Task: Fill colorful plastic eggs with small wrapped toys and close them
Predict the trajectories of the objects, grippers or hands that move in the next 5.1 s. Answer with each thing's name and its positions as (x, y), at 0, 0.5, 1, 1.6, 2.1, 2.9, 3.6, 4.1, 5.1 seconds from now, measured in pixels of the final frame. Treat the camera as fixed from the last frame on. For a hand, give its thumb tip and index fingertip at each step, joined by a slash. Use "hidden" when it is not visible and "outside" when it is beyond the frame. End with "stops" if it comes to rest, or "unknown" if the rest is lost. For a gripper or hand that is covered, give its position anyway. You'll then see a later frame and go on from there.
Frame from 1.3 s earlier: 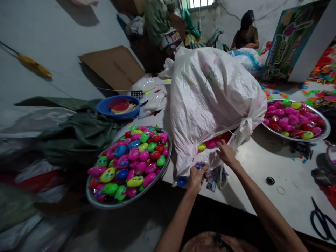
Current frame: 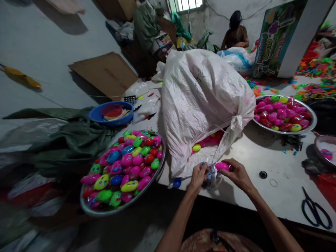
pink plastic egg: (222, 167) (223, 169) (224, 170) (225, 169) (226, 169) (270, 196) hidden hidden hidden
yellow plastic egg: (196, 148) (196, 148) (196, 148) (196, 148) (196, 148) (196, 148) (201, 152) (220, 163) (219, 168)
bunch of printed wrappers: (205, 167) (210, 168) (214, 169) (213, 169) (216, 169) (217, 177) (190, 169) (202, 169) (208, 168)
left hand: (208, 163)/(207, 171) (215, 166)/(214, 170) (221, 167)/(221, 169) (225, 169)/(222, 167) (226, 170)/(225, 168) (224, 173)/(226, 173) (197, 169)/(194, 170) (210, 165)/(208, 171) (216, 165)/(216, 166)
right hand: (221, 169)/(221, 164) (221, 172)/(222, 164) (226, 177)/(228, 169) (229, 173)/(230, 171) (229, 176)/(232, 172) (271, 207)/(269, 187) (201, 156)/(202, 152) (219, 165)/(220, 164) (224, 174)/(225, 169)

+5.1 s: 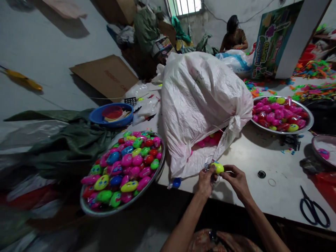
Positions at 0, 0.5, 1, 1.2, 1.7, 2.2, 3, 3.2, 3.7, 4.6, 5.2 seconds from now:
yellow plastic egg: (218, 168) (225, 173) hidden hidden hidden hidden hidden hidden hidden hidden hidden
pink plastic egg: hidden hidden hidden hidden (213, 164) (222, 164) (220, 169) (219, 170) (222, 169) hidden hidden
bunch of printed wrappers: (207, 167) (214, 171) (201, 166) (193, 167) (200, 168) (205, 171) (210, 168) (208, 167) (212, 169) (198, 168) (195, 169)
left hand: (215, 165)/(215, 166) (227, 173)/(226, 173) (207, 164)/(208, 167) (201, 165)/(200, 166) (208, 167)/(206, 170) (208, 165)/(208, 171) (213, 167)/(213, 172) (214, 166)/(216, 165) (225, 171)/(221, 172) (203, 166)/(204, 168) (201, 169)/(200, 167)
right hand: (222, 173)/(223, 169) (225, 178)/(227, 164) (247, 173)/(244, 165) (212, 143)/(207, 140) (215, 163)/(215, 161) (225, 164)/(227, 160) (221, 173)/(225, 169) (221, 175)/(224, 172) (226, 177)/(227, 172) (223, 152)/(221, 149) (208, 150)/(209, 143)

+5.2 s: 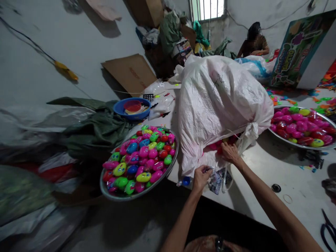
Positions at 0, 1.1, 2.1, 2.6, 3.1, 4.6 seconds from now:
red plastic egg: hidden (220, 171) (234, 171) (235, 176) stops
bunch of printed wrappers: (206, 169) (211, 172) (219, 172) (222, 172) (223, 170) (226, 173)
left hand: (213, 171)/(211, 169) (217, 176)/(218, 174) (222, 168)/(219, 173) (223, 166)/(220, 174) (229, 169)/(228, 170) (235, 174)/(234, 175)
right hand: (220, 153)/(221, 145) (220, 175)/(220, 169) (234, 177)/(235, 170) (236, 181)/(236, 175) (237, 182)/(237, 176) (239, 184)/(238, 178)

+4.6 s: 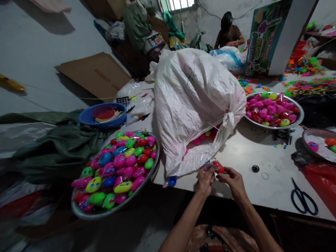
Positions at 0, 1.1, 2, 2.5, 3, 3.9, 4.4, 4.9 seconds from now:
pink plastic egg: hidden hidden (208, 158) (209, 165) (213, 166) (259, 210) hidden hidden
bunch of printed wrappers: (208, 167) (198, 164) (193, 167) (200, 166) hidden hidden hidden hidden
left hand: (216, 166)/(216, 167) (203, 162)/(205, 164) (194, 162)/(195, 172) (201, 161)/(203, 168) (209, 163)/(209, 158) (237, 204)/(234, 191) (205, 179)/(204, 176) (205, 184)/(203, 175)
right hand: (220, 174)/(220, 169) (276, 206)/(274, 195) (210, 157)/(211, 155) (208, 170)/(213, 165) (215, 172)/(218, 166) (260, 216)/(257, 196) (239, 197)/(238, 185) (202, 174)/(201, 173)

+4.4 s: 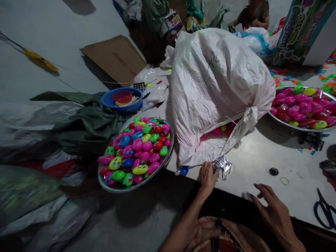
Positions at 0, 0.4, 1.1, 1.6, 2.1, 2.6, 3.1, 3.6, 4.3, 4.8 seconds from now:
yellow plastic egg: hidden hidden hidden hidden hidden hidden hidden (216, 153) (231, 156) (227, 160)
stack of printed wrappers: (220, 166) (212, 171) (206, 160) (196, 157) (205, 168) (195, 161) (193, 160) (201, 160) (206, 161) (212, 161)
left hand: (216, 172)/(215, 170) (218, 178)/(216, 168) (210, 157)/(211, 152) (204, 154)/(208, 155) (215, 166)/(218, 164) (203, 159)/(205, 157) (205, 159)/(205, 161) (213, 157)/(213, 160) (215, 157)/(212, 164) (219, 158)/(218, 165)
right hand: (253, 197)/(253, 185) (216, 169)/(215, 167) (215, 168)/(214, 172) (211, 146)/(212, 143) (208, 161)/(208, 162) (220, 128)/(219, 129) (221, 133)/(221, 133) (218, 154)/(218, 149) (233, 155)/(233, 153) (231, 165)/(234, 159)

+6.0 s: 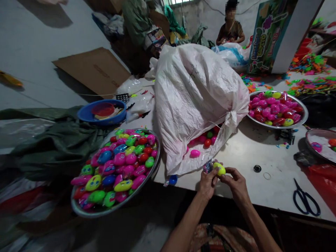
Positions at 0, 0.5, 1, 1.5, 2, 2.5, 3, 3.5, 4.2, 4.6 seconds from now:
yellow plastic egg: (219, 169) (229, 175) hidden hidden hidden hidden hidden hidden hidden hidden
pink plastic egg: (195, 153) (195, 153) (195, 153) (205, 162) (220, 164) (220, 166) (219, 169) (222, 170) hidden hidden
stack of printed wrappers: (208, 167) (219, 174) (190, 169) (191, 167) (197, 168) (200, 167) (206, 167) (211, 167) (209, 171) (195, 167)
left hand: (219, 168)/(218, 163) (232, 180)/(231, 178) (196, 165)/(197, 166) (201, 168)/(199, 170) (205, 165)/(205, 172) (205, 162)/(206, 170) (213, 165)/(212, 170) (223, 168)/(221, 172) (212, 165)/(214, 165) (203, 164)/(201, 166)
right hand: (222, 177)/(224, 171) (229, 182)/(231, 168) (245, 192)/(244, 182) (203, 162)/(201, 159) (220, 162)/(221, 159) (223, 166)/(224, 163) (222, 173)/(225, 169) (225, 177)/(229, 174) unknown

